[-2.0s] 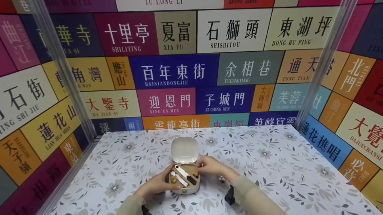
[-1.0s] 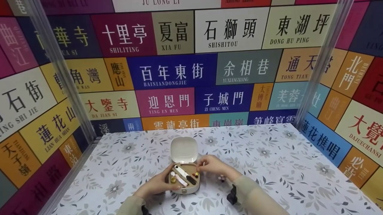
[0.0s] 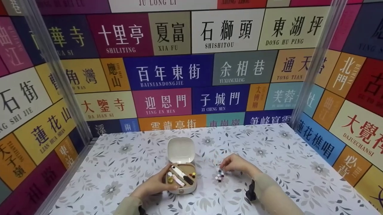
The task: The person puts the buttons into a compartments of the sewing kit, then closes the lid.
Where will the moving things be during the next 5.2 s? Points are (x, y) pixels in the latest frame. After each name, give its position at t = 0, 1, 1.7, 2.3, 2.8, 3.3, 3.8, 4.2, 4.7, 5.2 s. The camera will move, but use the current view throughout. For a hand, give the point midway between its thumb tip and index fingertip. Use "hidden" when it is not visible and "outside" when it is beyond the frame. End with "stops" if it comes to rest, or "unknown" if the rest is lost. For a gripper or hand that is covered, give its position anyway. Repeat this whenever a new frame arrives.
white button: hidden hidden (223, 175) (223, 169) (223, 167) (223, 166) (221, 166) (220, 167) (218, 168) (216, 167)

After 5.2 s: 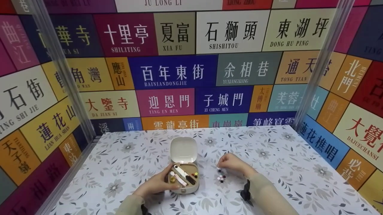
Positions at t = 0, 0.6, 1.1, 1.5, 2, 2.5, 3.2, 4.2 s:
white button: (218, 168) (215, 167) (213, 168) (210, 168) (206, 168) (202, 168) (199, 168) (196, 169)
right hand: (222, 163) (219, 163) (216, 162) (214, 162) (210, 162) (207, 162) (204, 162) (200, 164)

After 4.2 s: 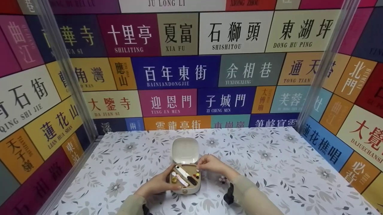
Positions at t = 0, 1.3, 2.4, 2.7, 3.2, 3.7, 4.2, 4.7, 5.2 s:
right hand: (201, 164) (200, 167) (219, 158) (225, 162) (225, 166) (226, 167) (227, 167) (228, 165) (228, 163)

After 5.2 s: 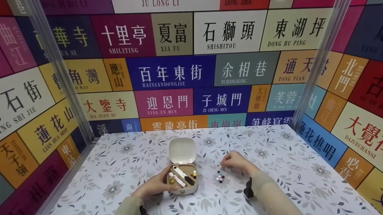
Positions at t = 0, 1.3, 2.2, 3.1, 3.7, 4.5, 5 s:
pale pink button: (220, 167) (217, 165) (211, 165) (205, 167) (199, 167) (193, 167) (192, 169)
right hand: (225, 162) (221, 159) (215, 159) (209, 161) (202, 162) (196, 164) (195, 166)

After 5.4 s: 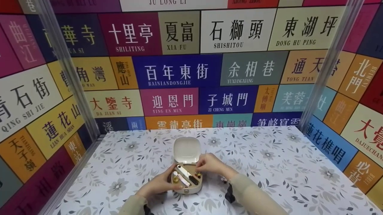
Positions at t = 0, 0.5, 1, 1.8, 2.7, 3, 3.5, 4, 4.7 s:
dark button: (223, 172) (223, 172) (223, 172) (223, 172) (223, 172) (223, 172) (225, 173) (226, 167) (229, 165)
right hand: (199, 167) (200, 169) (201, 165) (224, 163) (227, 168) (228, 168) (229, 168) (231, 163) (233, 160)

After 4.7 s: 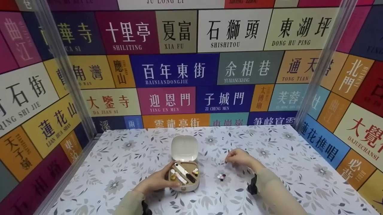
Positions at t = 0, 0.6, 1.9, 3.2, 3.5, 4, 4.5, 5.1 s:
dark button: (226, 162) (227, 163) (225, 160) (216, 161) (213, 162) (210, 162) (206, 164) (202, 163)
right hand: (230, 157) (230, 157) (229, 155) (219, 157) (217, 157) (214, 158) (210, 159) (206, 158)

